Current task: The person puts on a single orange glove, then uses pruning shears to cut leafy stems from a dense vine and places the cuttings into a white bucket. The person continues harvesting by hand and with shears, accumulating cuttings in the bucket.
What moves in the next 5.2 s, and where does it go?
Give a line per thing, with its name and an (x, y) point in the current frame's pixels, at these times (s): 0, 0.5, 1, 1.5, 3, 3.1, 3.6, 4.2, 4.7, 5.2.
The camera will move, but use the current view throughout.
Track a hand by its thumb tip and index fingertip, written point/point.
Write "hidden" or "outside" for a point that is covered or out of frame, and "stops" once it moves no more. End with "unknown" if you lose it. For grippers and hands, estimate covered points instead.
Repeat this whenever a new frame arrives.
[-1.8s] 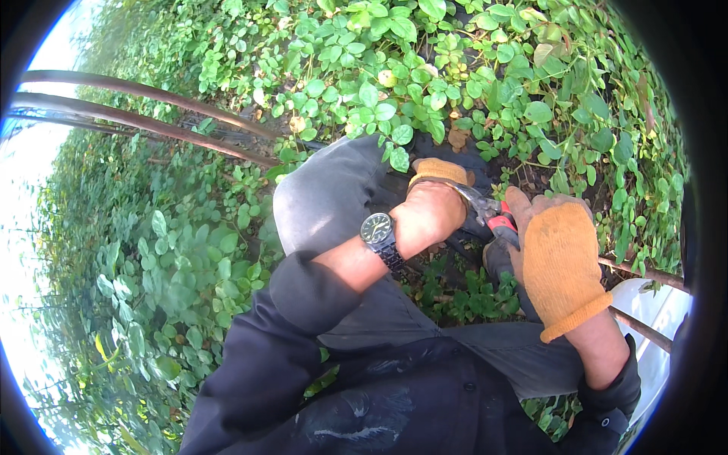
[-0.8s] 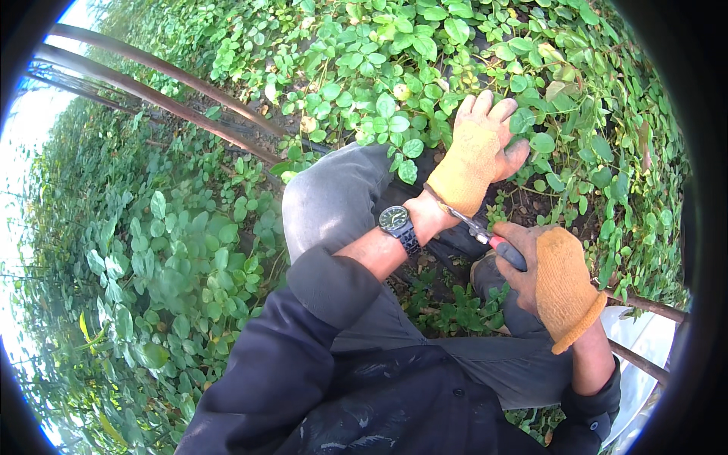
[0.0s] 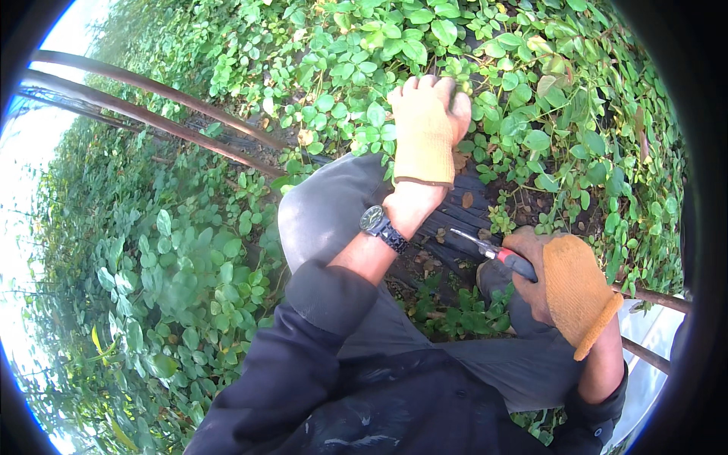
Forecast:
red-handled pruning shears: (498, 254) (480, 230) (471, 222) (469, 228) (465, 265) (467, 266) (591, 151) (497, 264) (567, 189) (639, 221)
left hand: (467, 99)/(454, 85) (408, 48)/(433, 37) (391, 48)/(415, 35) (397, 52)/(415, 39) (449, 60)/(464, 63) (452, 59)/(472, 64) (403, 5)/(442, 15) (503, 159)/(502, 212) (452, 69)/(493, 55) (269, 60)/(315, 52)
right hand: (517, 273)/(511, 239) (490, 274)/(488, 282) (473, 254)/(456, 244) (477, 257)/(479, 219) (489, 286)/(492, 264) (488, 284)/(493, 264) (584, 217)/(575, 197) (501, 309)/(472, 287) (564, 213)/(562, 186) (644, 238)/(645, 238)

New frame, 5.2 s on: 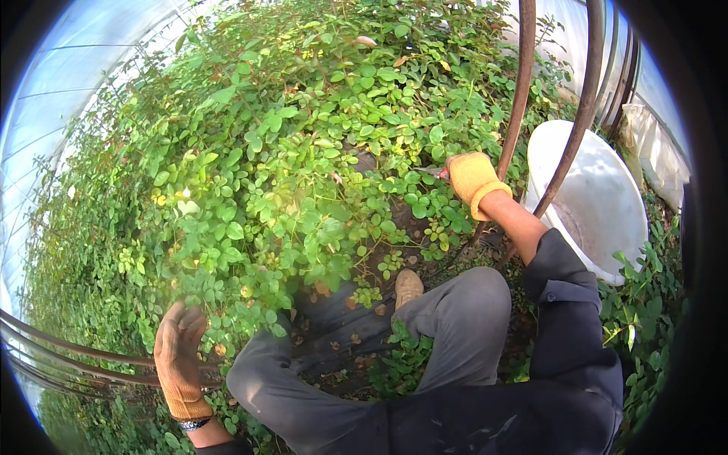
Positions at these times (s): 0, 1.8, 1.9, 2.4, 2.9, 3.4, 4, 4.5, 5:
red-handled pruning shears: (439, 173) (502, 206) (501, 203) hidden hidden hidden (315, 129) (331, 170) (332, 133)
left hand: (162, 322)/(179, 303) (285, 198)/(288, 186) (270, 208)/(270, 197) (262, 225)/(260, 214) (268, 227)/(265, 217) (278, 208)/(277, 202) (270, 169)/(275, 173) (277, 172)/(275, 174) (214, 177)/(222, 163)
right hand: (454, 173)/(457, 171) (503, 206)/(511, 205) (497, 201)/(506, 201) (406, 311)/(413, 311) (395, 343)/(402, 343) (382, 231)/(387, 234) (309, 137)/(301, 148) (328, 175)/(324, 187) (332, 143)/(316, 154)

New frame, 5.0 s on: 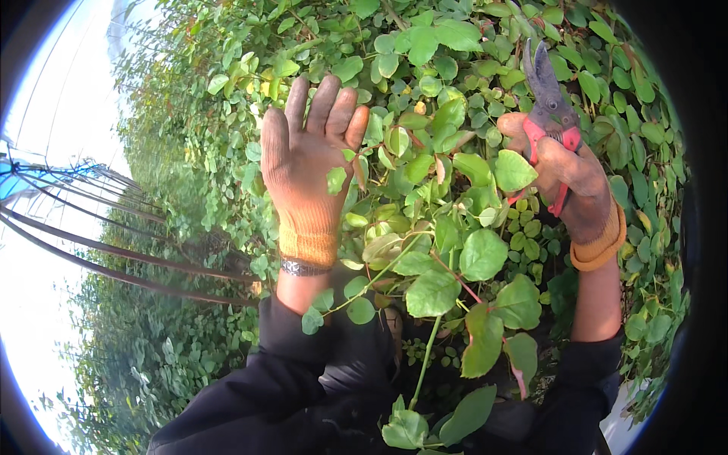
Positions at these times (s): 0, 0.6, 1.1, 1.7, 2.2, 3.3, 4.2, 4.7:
red-handled pruning shears: (551, 123) (485, 228) (485, 246) (517, 119) (502, 106) (493, 198) (495, 199) (487, 192)
left hand: (270, 115)/(308, 80) (462, 205)/(465, 193) (425, 154)/(419, 174) (480, 215)/(480, 188) (464, 177)/(466, 166) (458, 216)/(437, 198) (433, 227)/(430, 213) (442, 226)/(433, 218)
right hand: (543, 153)/(500, 136) (487, 250)/(476, 239) (505, 259)/(498, 248) (507, 156)/(487, 130) (493, 130)/(473, 134) (495, 217)/(484, 213) (507, 223)/(500, 219) (499, 207)/(492, 207)

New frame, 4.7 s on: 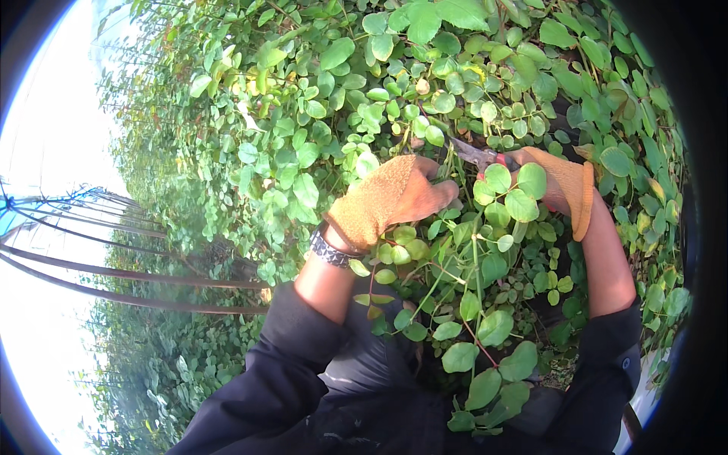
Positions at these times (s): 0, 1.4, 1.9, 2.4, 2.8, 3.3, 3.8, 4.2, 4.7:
red-handled pruning shears: (491, 162) (531, 140) (566, 112) (562, 133) (561, 131) (540, 159) hidden hidden hidden
bunch of leafy stem cuttings: (448, 185) (437, 100) (457, 105) (494, 137) (467, 111) (451, 110) (467, 118) (479, 125) (501, 134)
left hand: (451, 200)/(440, 193) (450, 53)/(452, 54) (463, 77)/(468, 68) (500, 150)/(516, 106) (490, 122)/(487, 79) (464, 74)/(470, 64) (480, 91)/(481, 73) (495, 105)/(499, 80) (506, 129)/(513, 106)
right hand: (506, 175)/(498, 176) (538, 135)/(506, 153) (565, 115)/(539, 122) (558, 140)/(543, 146) (553, 141)/(540, 151) (533, 175)/(538, 152) (536, 176)/(536, 133) (529, 182)/(526, 129) (528, 189)/(531, 136)

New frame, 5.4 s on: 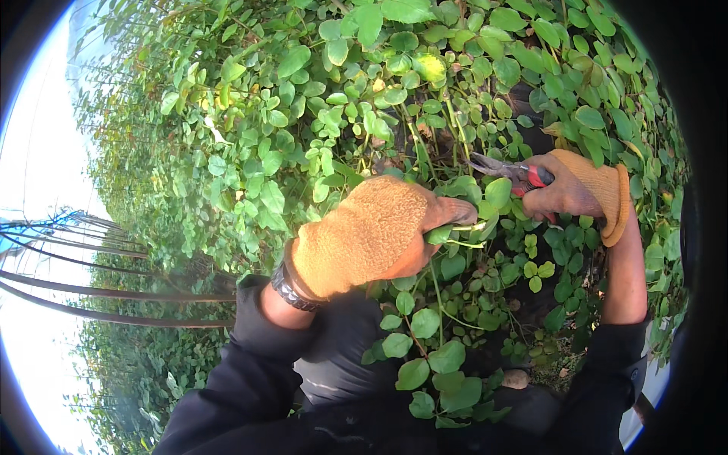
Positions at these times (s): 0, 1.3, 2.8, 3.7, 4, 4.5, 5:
red-handled pruning shears: (521, 175) (513, 167) (468, 140) (440, 141) (443, 140) (437, 128) (445, 150)
bunch of leafy stem cuttings: (444, 248) (443, 281) (384, 257) (335, 248) (349, 261) (323, 250) (334, 254)
left hand: (428, 240)/(474, 210) (432, 278)/(429, 267) (399, 248)/(386, 225) (365, 224)/(360, 218) (378, 239)/(374, 232) (350, 223)/(357, 220) (364, 230)/(367, 224)
right hand: (531, 208)/(535, 204) (513, 192)/(526, 192) (462, 164)/(460, 163) (427, 137)/(428, 143) (434, 142)/(431, 147) (425, 126)/(426, 136) (436, 145)/(443, 161)

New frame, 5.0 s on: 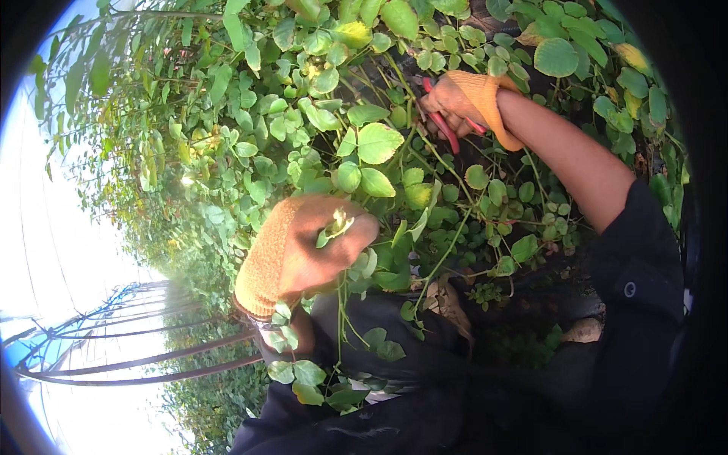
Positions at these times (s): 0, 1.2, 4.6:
red-handled pruning shears: (432, 105) (481, 129) hidden
bunch of leafy stem cuttings: (339, 271) (361, 264) hidden
left hand: (363, 234)/(365, 226) (394, 220)/(384, 209) (367, 127)/(366, 104)
right hand: (420, 103)/(436, 117) (471, 148)/(488, 154) unknown

